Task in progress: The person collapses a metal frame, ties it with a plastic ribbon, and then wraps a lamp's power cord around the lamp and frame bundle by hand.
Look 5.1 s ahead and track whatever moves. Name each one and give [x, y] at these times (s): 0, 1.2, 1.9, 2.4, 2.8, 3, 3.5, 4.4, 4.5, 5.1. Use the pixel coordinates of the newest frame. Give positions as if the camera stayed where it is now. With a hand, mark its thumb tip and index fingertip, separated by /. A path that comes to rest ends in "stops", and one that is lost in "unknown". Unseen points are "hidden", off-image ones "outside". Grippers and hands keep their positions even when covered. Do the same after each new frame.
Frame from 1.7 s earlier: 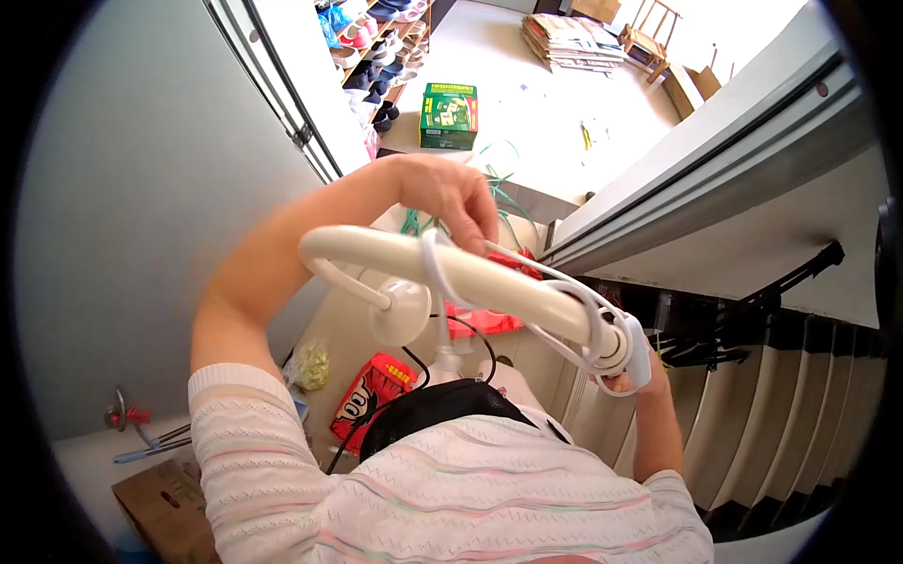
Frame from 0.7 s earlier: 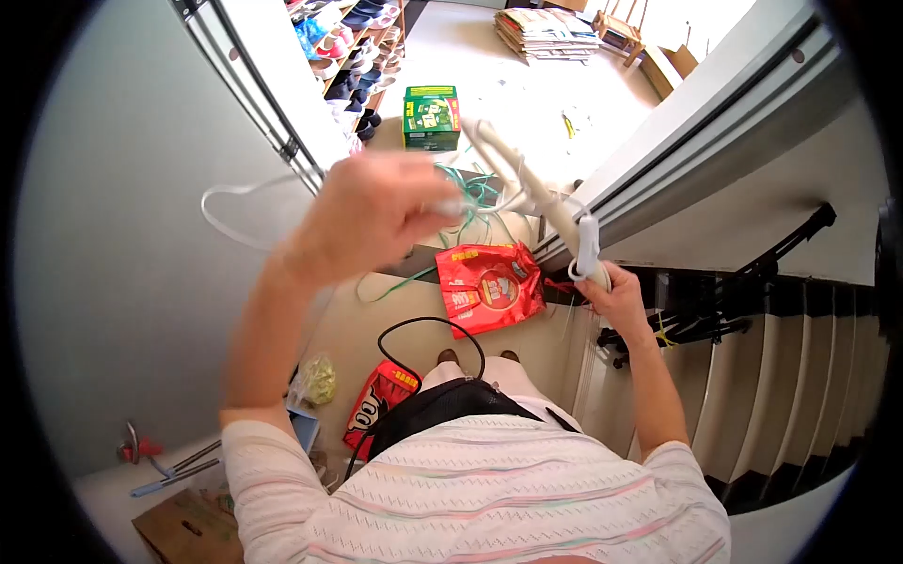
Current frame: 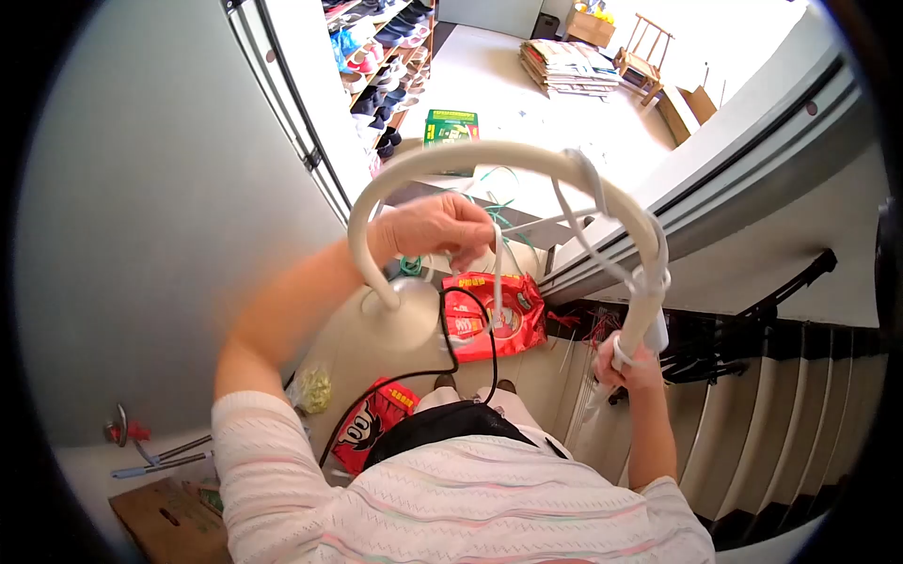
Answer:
white gooseneck lamp: [621, 204] [728, 221] [800, 327] [823, 412] [827, 431] [834, 443] [840, 427] [811, 367] [808, 342] [773, 328]
white power cord: [550, 221] [686, 352] [736, 428] [778, 447] [774, 457] [788, 460] [801, 408] [782, 359] [768, 358] [742, 346]
left hand: [491, 231]/[492, 252] [671, 377]/[677, 368] [729, 438]/[743, 429] [751, 463]/[770, 454] [806, 401]/[816, 397] [842, 347]/[862, 332] unknown
right hand: [614, 366]/[601, 358] [682, 347]/[678, 336] [737, 432]/[743, 411] [767, 446]/[775, 434] [783, 449]/[788, 446] [794, 450]/[793, 452] [811, 408]/[809, 412] [766, 357]/[762, 361] [752, 358]/[749, 363] [726, 351]/[725, 357]

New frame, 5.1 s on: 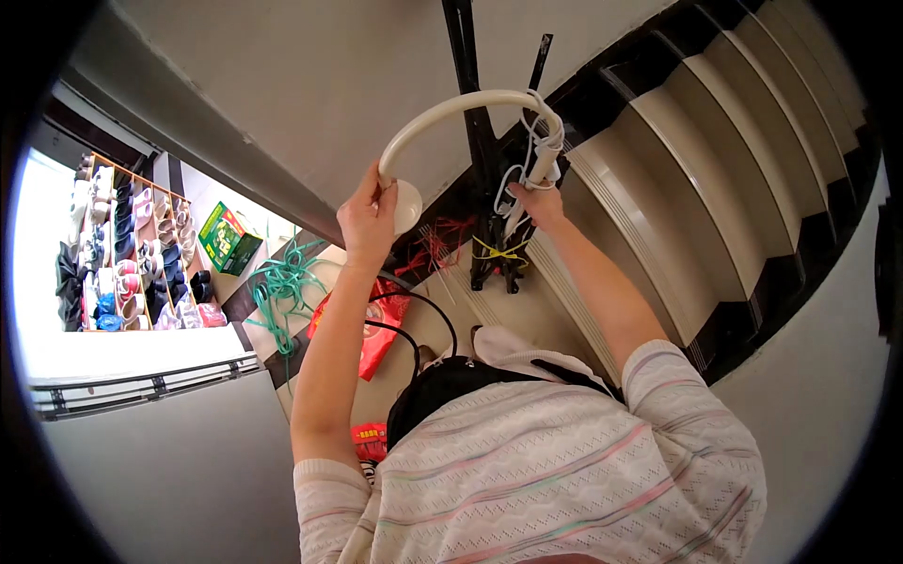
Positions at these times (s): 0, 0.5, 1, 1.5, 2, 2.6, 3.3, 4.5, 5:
white gooseneck lamp: [529, 103] [516, 136] [501, 168] [500, 184] [488, 167] [464, 173] [480, 243] [474, 300] [445, 238]
folded black metal frame: [490, 176] [490, 176] [490, 176] [490, 176] [490, 176] [490, 176] [501, 170] [477, 185] [453, 163]
white power cord: [533, 155] [527, 169] [524, 180] [518, 190] [515, 197] [506, 226] hidden [475, 259] [498, 250]
left hand: [392, 184]/[379, 159] [416, 231]/[406, 212] [437, 265]/[429, 251] [445, 274]/[436, 265] [408, 227]/[403, 219] [401, 195]/[405, 184] [491, 130]/[492, 105] [455, 159]/[449, 137] [443, 162]/[440, 140]
right hand: [511, 187]/[527, 187] [507, 205]/[518, 216] [501, 216]/[510, 224] [527, 218]/[533, 216] [522, 135]/[522, 119] [476, 183]/[487, 164] [491, 253]/[508, 237] [486, 307]/[496, 288] [460, 255]/[471, 229]

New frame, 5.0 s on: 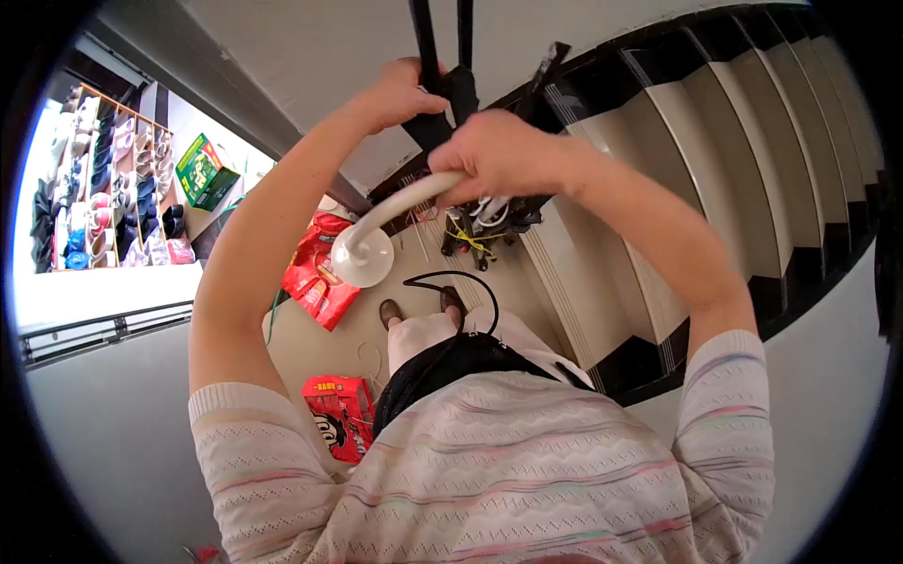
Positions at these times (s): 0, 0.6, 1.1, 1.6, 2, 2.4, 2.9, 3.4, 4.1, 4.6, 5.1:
white gooseneck lamp: [430, 188] [466, 216] [486, 236] [501, 169] [533, 121] [558, 56] [597, 69] [632, 46] outside outside outside
folded black metal frame: [451, 110] [450, 137] [443, 149] [440, 147] [444, 130] [444, 166] [433, 183] [428, 230] [386, 197] [393, 194] [400, 169]
white power cord: [491, 211] [476, 207] [461, 203] [486, 198] [522, 192] [558, 159] [622, 164] [634, 160] [605, 155] [603, 138] [569, 129]
left hand: [442, 104]/[442, 81] [434, 116]/[433, 95] [419, 124]/[416, 109] [420, 137]/[419, 124] [418, 142]/[414, 133] [411, 161]/[409, 139] [406, 176]/[401, 153] [385, 186]/[394, 157] [353, 141]/[357, 140] [381, 124]/[359, 133] [398, 177]/[398, 168]
right hand: [446, 210]/[463, 182] [478, 234]/[496, 205] [493, 263]/[511, 215] [508, 204]/[546, 154] [532, 155]/[579, 95] [546, 100]/[592, 52] [607, 104]/[649, 79] [674, 70]/[685, 61] outside/[643, 12] outside outside

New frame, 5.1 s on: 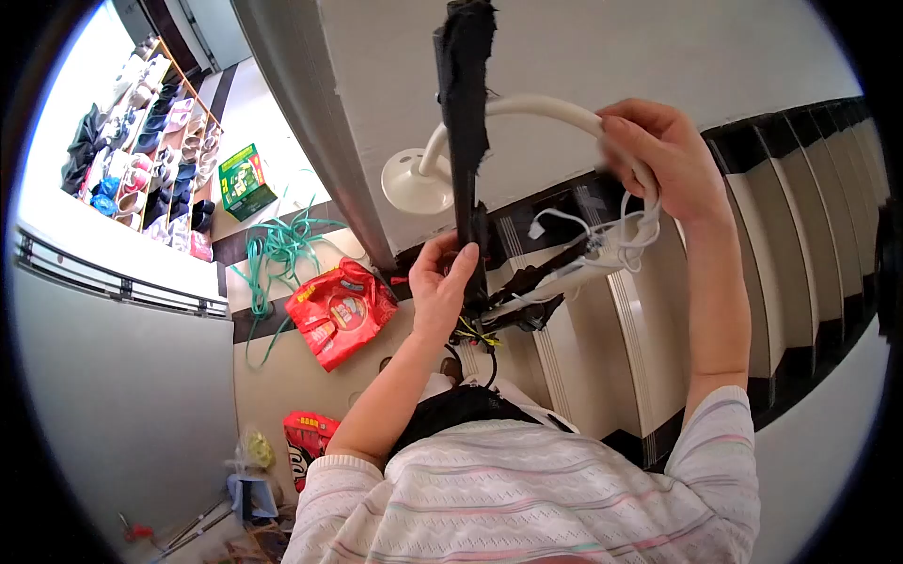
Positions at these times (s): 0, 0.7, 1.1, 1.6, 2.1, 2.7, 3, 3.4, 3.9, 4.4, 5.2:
white gooseneck lamp: [578, 118] [545, 215] [539, 238] [523, 223] [514, 209] [532, 215] [534, 214] [539, 208] [545, 209] [560, 191] [560, 191]
folded black metal frame: [474, 240] [503, 261] [498, 262] [498, 243] [491, 230] [519, 238] [509, 216] [510, 210] [511, 197] [522, 187] [522, 187]
white power cord: [614, 237] [575, 278] [558, 278] [538, 272] [527, 261] [541, 264] [535, 253] [542, 238] [546, 239] [538, 248] [549, 221]
left hand: [471, 246]/[468, 238] [516, 272]/[498, 245] [517, 278]/[494, 245] [516, 272]/[478, 210] [517, 266]/[506, 216] [530, 265]/[519, 215] [521, 236]/[518, 215] [523, 225]/[521, 211] [522, 215]/[519, 207] [522, 230]/[507, 230] [535, 226]/[533, 218]
right hand: [609, 116]/[597, 133] [578, 194]/[551, 205] [558, 205]/[537, 210] [546, 296]/[547, 254] [519, 285]/[524, 260] [538, 281]/[542, 258] [554, 275]/[540, 244] [555, 236]/[550, 225] [566, 270]/[558, 265] [542, 259]/[537, 256] [564, 230]/[568, 232]

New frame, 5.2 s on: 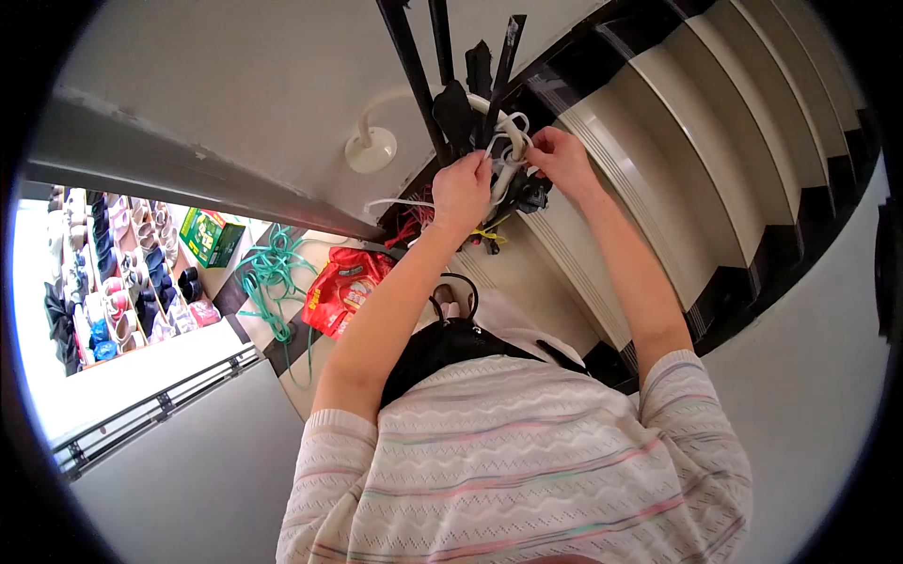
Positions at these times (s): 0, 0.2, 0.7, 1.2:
left hand: [490, 163]/[484, 154] [479, 188]/[479, 189] [499, 162]/[494, 164] [479, 185]/[479, 177]
right hand: [527, 151]/[533, 150] [536, 145]/[538, 145] [531, 139]/[524, 136] [541, 130]/[538, 132]

